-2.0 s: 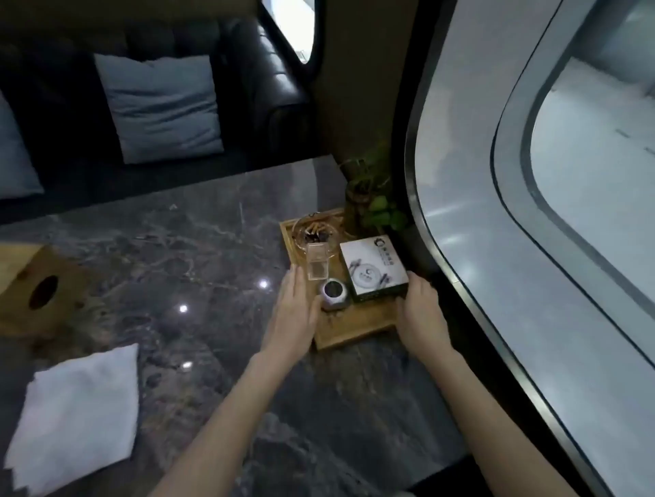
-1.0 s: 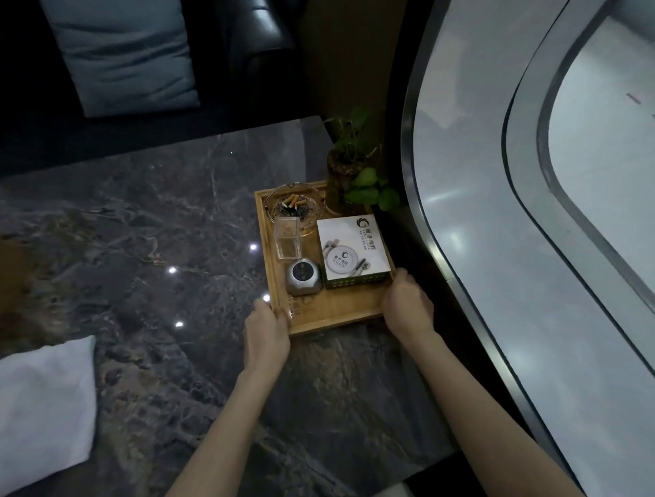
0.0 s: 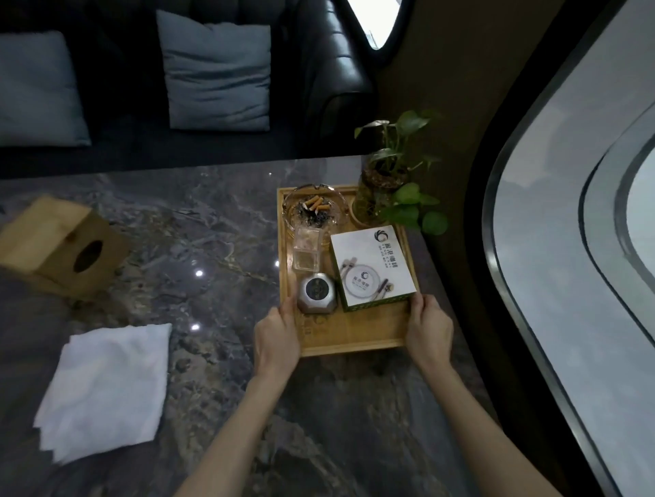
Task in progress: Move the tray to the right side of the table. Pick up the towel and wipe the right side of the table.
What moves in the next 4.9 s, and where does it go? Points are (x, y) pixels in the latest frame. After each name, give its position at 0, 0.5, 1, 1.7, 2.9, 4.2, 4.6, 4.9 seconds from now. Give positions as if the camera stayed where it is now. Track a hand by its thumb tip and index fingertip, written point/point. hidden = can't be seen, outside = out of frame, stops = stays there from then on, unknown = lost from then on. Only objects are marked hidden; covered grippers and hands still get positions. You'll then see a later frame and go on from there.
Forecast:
wooden tray with plant and small items: (347, 268) (257, 300) (238, 331) (241, 332) (236, 336) stops
white folded towel: (107, 389) (107, 389) (107, 389) (107, 389) (106, 387) (322, 341) (419, 295) (440, 218)
left hand: (287, 293)/(295, 323) (185, 336)/(201, 352) (171, 370)/(182, 392) (167, 383)/(175, 381) (95, 407)/(51, 406) (298, 337)/(297, 328) (362, 313)/(353, 297) (353, 290)/(337, 266)
right hand: (418, 293)/(410, 307) (332, 320)/(326, 338) (312, 347)/(308, 363) (302, 352)/(316, 365) (121, 371)/(124, 333) (355, 312)/(314, 315) (425, 259)/(417, 262) (438, 186)/(431, 189)

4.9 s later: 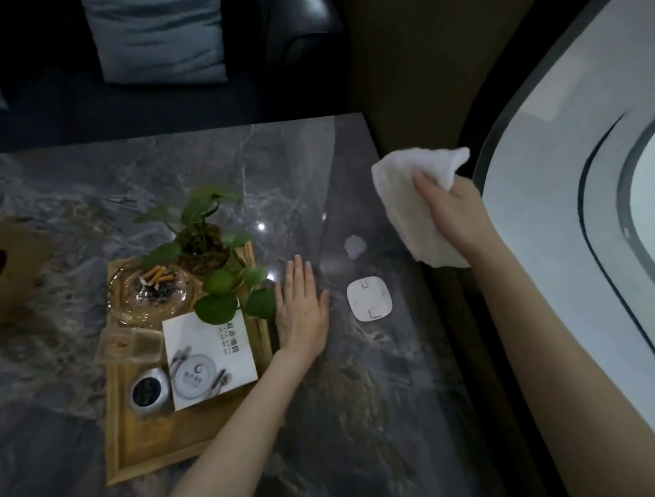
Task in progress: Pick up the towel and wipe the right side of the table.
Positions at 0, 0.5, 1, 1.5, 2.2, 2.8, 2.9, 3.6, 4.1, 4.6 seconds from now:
white folded towel: (420, 205) (361, 242) (376, 238) (340, 208) (359, 201) (368, 238) (371, 246) (347, 390) (156, 483) outside
left hand: (322, 286)/(303, 259) (325, 289)/(300, 262) (325, 289)/(300, 262) (326, 289)/(297, 265) (326, 289)/(297, 264) (340, 292)/(297, 260) (338, 286)/(301, 259) (309, 376)/(317, 331) (90, 491)/(88, 463) outside
right hand: (417, 168)/(409, 169) (334, 240)/(343, 220) (346, 247)/(358, 212) (304, 226)/(315, 188) (330, 205)/(333, 181) (362, 245)/(353, 238) (371, 230)/(361, 232) (407, 319)/(358, 319) (221, 388)/(154, 408) (4, 470)/outside

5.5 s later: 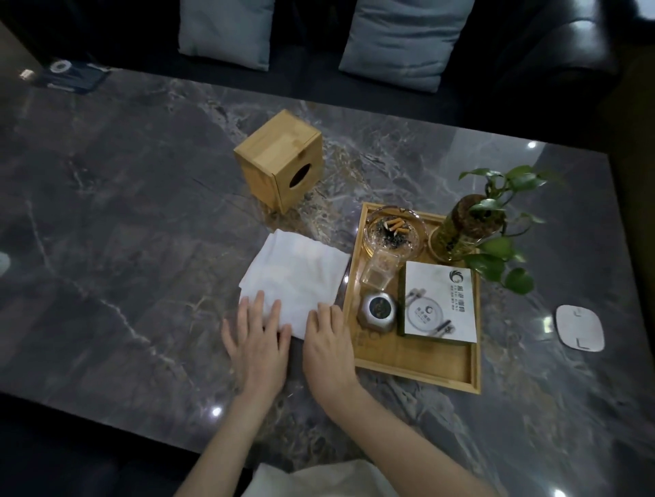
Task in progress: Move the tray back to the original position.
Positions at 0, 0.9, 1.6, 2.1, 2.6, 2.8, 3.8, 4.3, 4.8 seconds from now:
wooden tray with plant and small items: (416, 297) (412, 294) (409, 294) (444, 293) (546, 323) (561, 335) (556, 342) (581, 348) (592, 323)
left hand: (285, 329)/(276, 303) (348, 322)/(335, 326) (352, 293)/(346, 314) (387, 292)/(374, 313) (492, 319)/(479, 350) (510, 329)/(493, 358) (497, 347)/(485, 355) (563, 441)/(516, 378) (584, 412)/(540, 350)
right hand: (309, 341)/(314, 314) (462, 360)/(474, 359) (481, 331)/(467, 343) (527, 322)/(508, 338) (652, 371)/(623, 382) outside/(638, 397) outside/(650, 417) (606, 464)/(647, 439) (612, 422)/outside

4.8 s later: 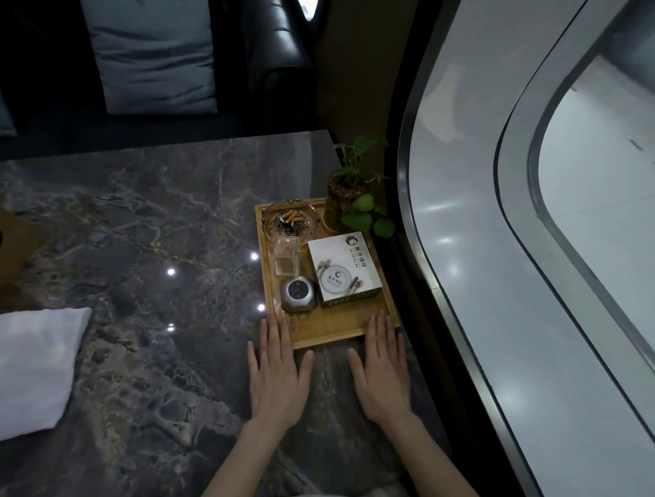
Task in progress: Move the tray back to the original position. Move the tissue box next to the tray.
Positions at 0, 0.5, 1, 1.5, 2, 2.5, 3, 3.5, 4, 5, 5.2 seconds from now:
wooden tray with plant and small items: (324, 272) (329, 253) (327, 239) stops
wooden tissue box: (14, 246) (14, 246) (14, 246) (14, 246) (14, 246) (14, 246) (9, 257) (53, 247) (143, 220) (349, 374) (353, 386)
left hand: (308, 354)/(278, 316) (316, 326)/(285, 294) (315, 305)/(287, 277) (313, 305)/(289, 278) (179, 277)/(188, 284) outside outside outside (21, 210)/(6, 198) (330, 431)/(293, 367) (338, 448)/(299, 382)
right hand: (351, 347)/(378, 313) (356, 321)/(381, 290) (353, 300)/(376, 269) (342, 298)/(371, 277) (176, 289)/(195, 301) outside outside outside/(4, 194) (90, 174)/(106, 186) (379, 404)/(373, 389) (388, 412)/(380, 397)

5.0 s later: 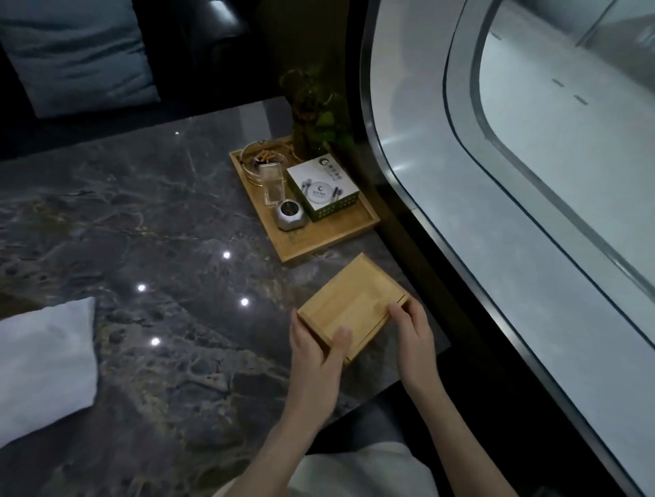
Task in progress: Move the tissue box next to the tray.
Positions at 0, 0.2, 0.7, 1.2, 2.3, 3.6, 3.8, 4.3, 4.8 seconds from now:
wooden tissue box: (353, 307) (358, 317) (364, 321) (352, 312) (332, 322) (347, 283) (353, 274) (368, 259) (373, 253)
left hand: (354, 325)/(308, 296) (364, 337)/(316, 308) (399, 364)/(317, 302) (370, 353)/(308, 292) (286, 322)/(272, 301) (341, 291)/(329, 258) (346, 275)/(339, 245) (360, 255)/(359, 225) (362, 247)/(363, 222)
right hand: (387, 304)/(380, 295) (396, 310)/(387, 301) (419, 304)/(405, 291) (401, 290)/(384, 282) (328, 304)/(337, 269) (337, 306)/(359, 277) (341, 293)/(366, 266) (352, 269)/(381, 247) (360, 260)/(383, 242)

